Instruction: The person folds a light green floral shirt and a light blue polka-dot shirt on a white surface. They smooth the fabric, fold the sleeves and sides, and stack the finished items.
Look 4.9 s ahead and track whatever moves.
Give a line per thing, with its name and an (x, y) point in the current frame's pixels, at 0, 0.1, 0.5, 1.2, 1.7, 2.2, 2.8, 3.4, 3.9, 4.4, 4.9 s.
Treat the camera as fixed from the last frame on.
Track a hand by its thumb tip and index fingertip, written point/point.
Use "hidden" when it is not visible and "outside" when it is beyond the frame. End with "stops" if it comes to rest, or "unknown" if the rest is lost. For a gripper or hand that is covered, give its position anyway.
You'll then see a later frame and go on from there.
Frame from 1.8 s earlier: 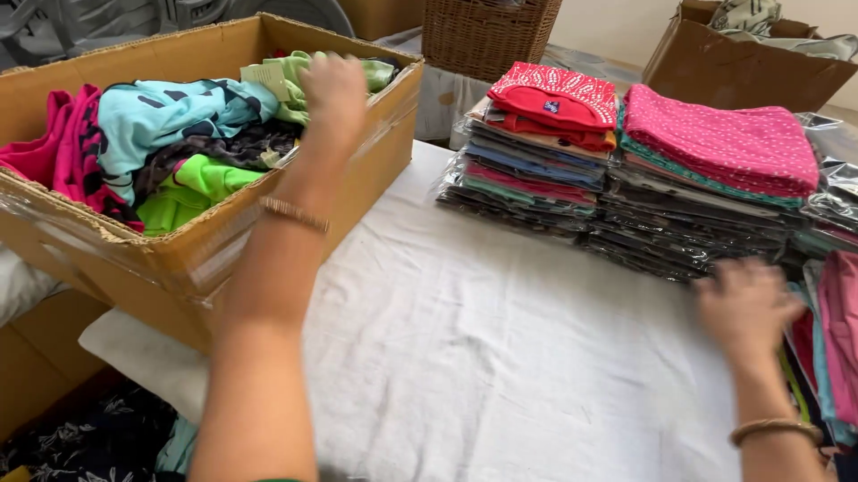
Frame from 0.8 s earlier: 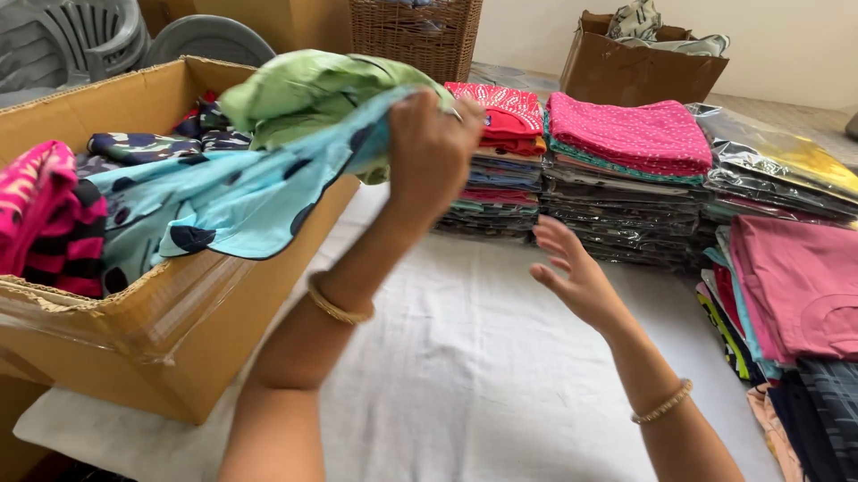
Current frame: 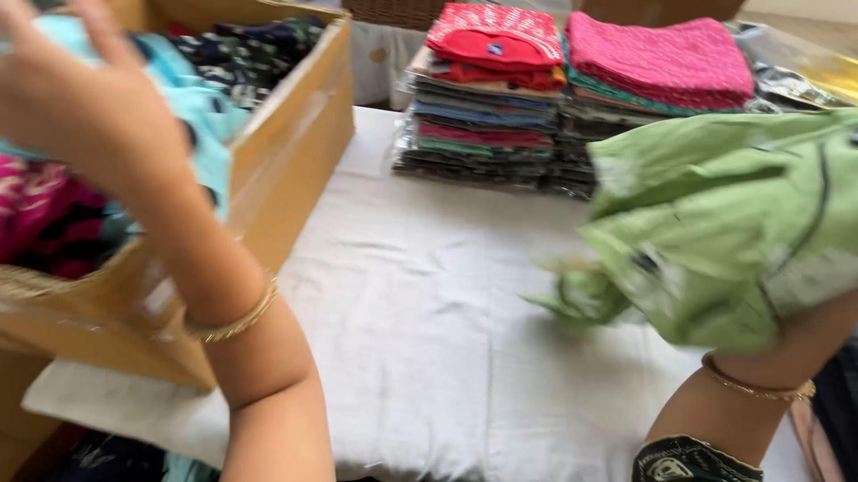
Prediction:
light green floral shirt: (717, 228) (760, 256) (556, 298) (557, 284) (493, 275) (504, 277) (498, 276) (493, 281) (467, 267) (533, 254) (550, 234)
light blue polka-dot shirt: (181, 114) (213, 187) stops
left hand: (137, 24)/outside (167, 41)/(82, 13) (415, 162)/(413, 146) (490, 199)/(497, 195) (373, 128)/(361, 94) (511, 226)/(532, 202) (522, 214)/(526, 195) (530, 223)/(538, 202) (457, 174)/(462, 160) (469, 192)/(471, 174) (305, 131)/(313, 123)
right hand: (759, 189)/(754, 163) (797, 197)/(781, 167) (818, 232)/(793, 162) outside/(838, 220) (670, 218)/(677, 186) (609, 215)/(602, 210) (575, 227)/(574, 188) (578, 237)/(576, 193) (797, 178)/(792, 183) (712, 183)/(697, 174) outside

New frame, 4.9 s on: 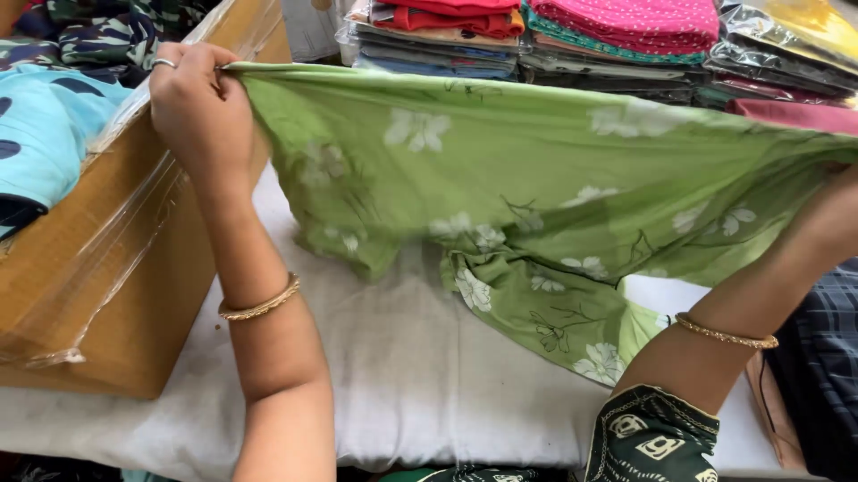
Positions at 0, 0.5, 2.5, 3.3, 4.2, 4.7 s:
light green floral shirt: (509, 187) (488, 245) (398, 225) (348, 206) (441, 283) (440, 275)
left hand: (225, 75)/(233, 65) (503, 180)/(508, 150) (280, 289)/(224, 239) (71, 206)/(100, 152) (368, 214)/(367, 161) (354, 173)/(353, 165)
right hand: outside/(832, 157) (521, 195)/(513, 183) (386, 27)/(383, 31) (642, 186)/(640, 188) (562, 192)/(588, 181) (541, 177)/(541, 166)

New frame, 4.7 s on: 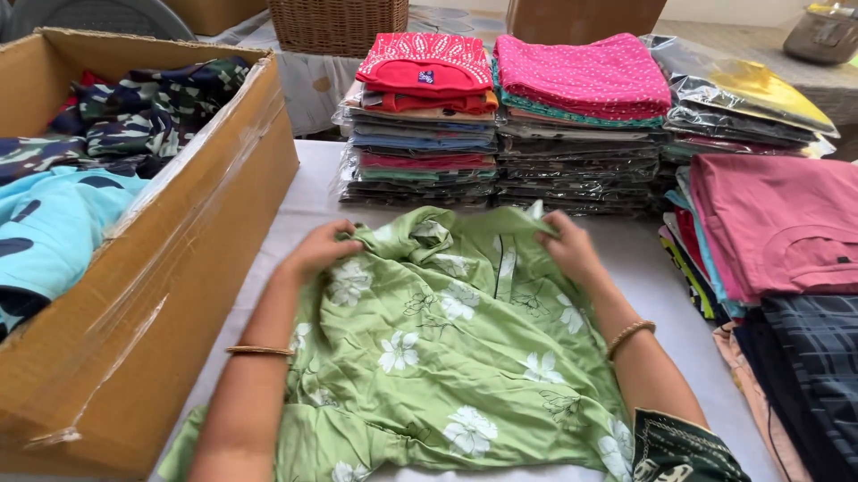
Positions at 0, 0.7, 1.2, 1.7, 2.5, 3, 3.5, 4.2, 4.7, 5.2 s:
light green floral shirt: (449, 341) (466, 329) (452, 342) (452, 333) (443, 341) (463, 334) (469, 352) (477, 363) (467, 372) (451, 341)
left hand: (359, 245)/(358, 237) (403, 235)/(391, 206) (373, 231)/(355, 214) (351, 400)/(349, 349) outside (264, 464)/(236, 431) (255, 473)/(267, 420) outside/(269, 434) (222, 439)/(250, 417) (267, 362)/(270, 349)
right hand: (540, 237)/(539, 227) (548, 236)/(551, 216) (573, 231)/(584, 218) (610, 357)/(600, 322) (677, 471)/(675, 437) (619, 451)/(596, 418) unknown

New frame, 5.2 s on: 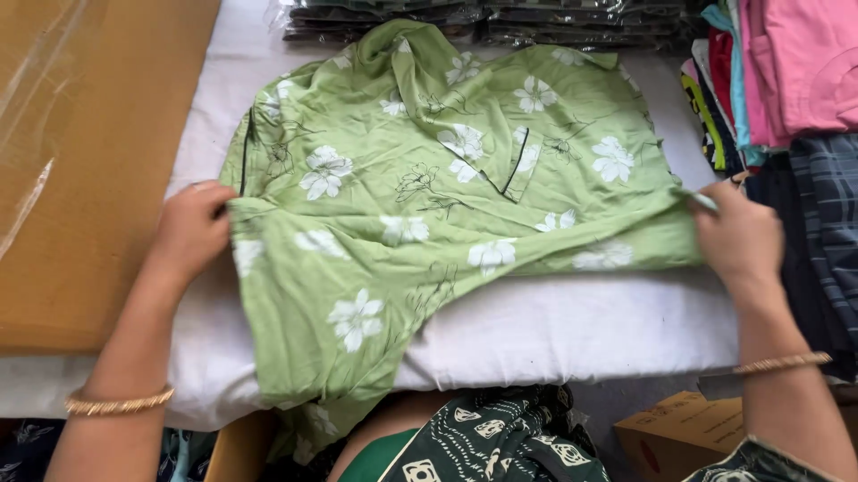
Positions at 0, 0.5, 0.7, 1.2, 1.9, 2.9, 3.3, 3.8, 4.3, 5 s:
light green floral shirt: (442, 194) (439, 186) (432, 180) (425, 158) (452, 176) (442, 183) (454, 172) (456, 168) (460, 169) (442, 197)
left hand: (235, 212)/(236, 199) (252, 201)/(248, 195) (248, 192)/(245, 186) (253, 198)/(242, 196) (239, 210)/(236, 203) (233, 248)/(237, 218) (216, 255)/(227, 213) (240, 274)/(264, 215) (233, 286)/(232, 223) (249, 273)/(247, 247)
right hand: (698, 202)/(707, 196) (492, 314)/(464, 304) (354, 421)/(311, 408) (485, 65)/(495, 26) (685, 240)/(685, 224) (698, 236)/(719, 208) (720, 221)/(726, 209) (691, 230)/(714, 223) (702, 230)/(716, 223) (696, 243)/(712, 245)

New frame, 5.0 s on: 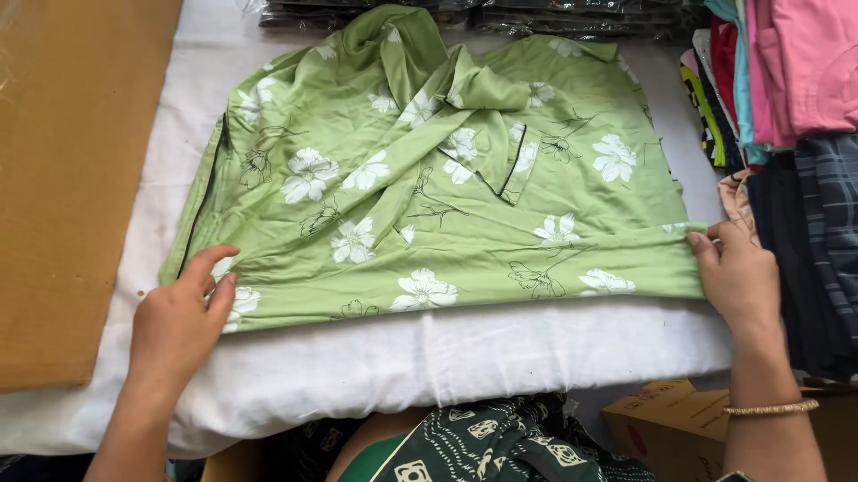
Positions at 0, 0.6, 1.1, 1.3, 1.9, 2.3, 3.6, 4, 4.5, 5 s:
light green floral shirt: (436, 194) (391, 181) (384, 176) (408, 172) (406, 187) (406, 175) (424, 174) (444, 179) (422, 175) (423, 196)
left hand: (234, 279)/(231, 251) (346, 276)/(370, 261) (387, 288)/(398, 237) (393, 283)/(398, 231) (382, 293)/(362, 247) (372, 300)/(353, 251) (401, 294)/(422, 241) (386, 175)/(395, 144) (286, 20)/(324, 77) (327, 79)/(296, 46)
right hand: (691, 237)/(707, 238) (535, 140)/(540, 118) outside (603, 35)/(597, 30) (594, 107)/(593, 88) (672, 194)/(664, 175) (537, 237)/(524, 188) (495, 124)/(518, 87) outside (561, 47)/(536, 30)

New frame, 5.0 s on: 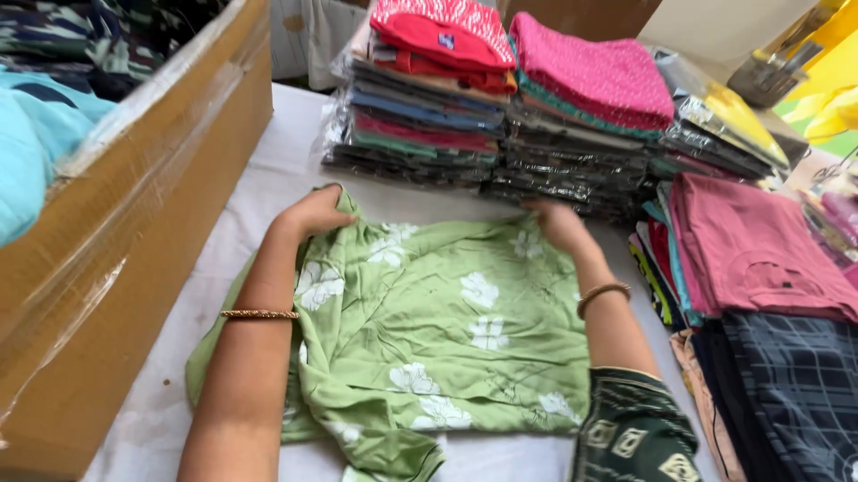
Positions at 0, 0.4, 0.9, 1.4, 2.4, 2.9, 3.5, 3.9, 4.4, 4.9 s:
light green floral shirt: (422, 321) (449, 319) (435, 314) (452, 349) (447, 346) (448, 350) (454, 342) (462, 343) (464, 348) (456, 346)
left hand: (356, 215)/(333, 185) (333, 183)/(328, 173) (320, 175)/(324, 137) (285, 277)/(300, 254) (245, 226)/(262, 209) (295, 234)/(286, 215) (274, 233)/(268, 217) (264, 303)/(281, 309) (285, 214)/(295, 192) (280, 236)/(281, 223)
right hand: (544, 218)/(524, 202) (592, 241)/(587, 236) (525, 227)/(514, 212) (644, 315)/(630, 299) (580, 294)/(585, 271) (605, 292)/(614, 286) (600, 291)/(608, 284) (608, 289)/(614, 285) (619, 289)/(627, 271) (591, 294)/(596, 273)

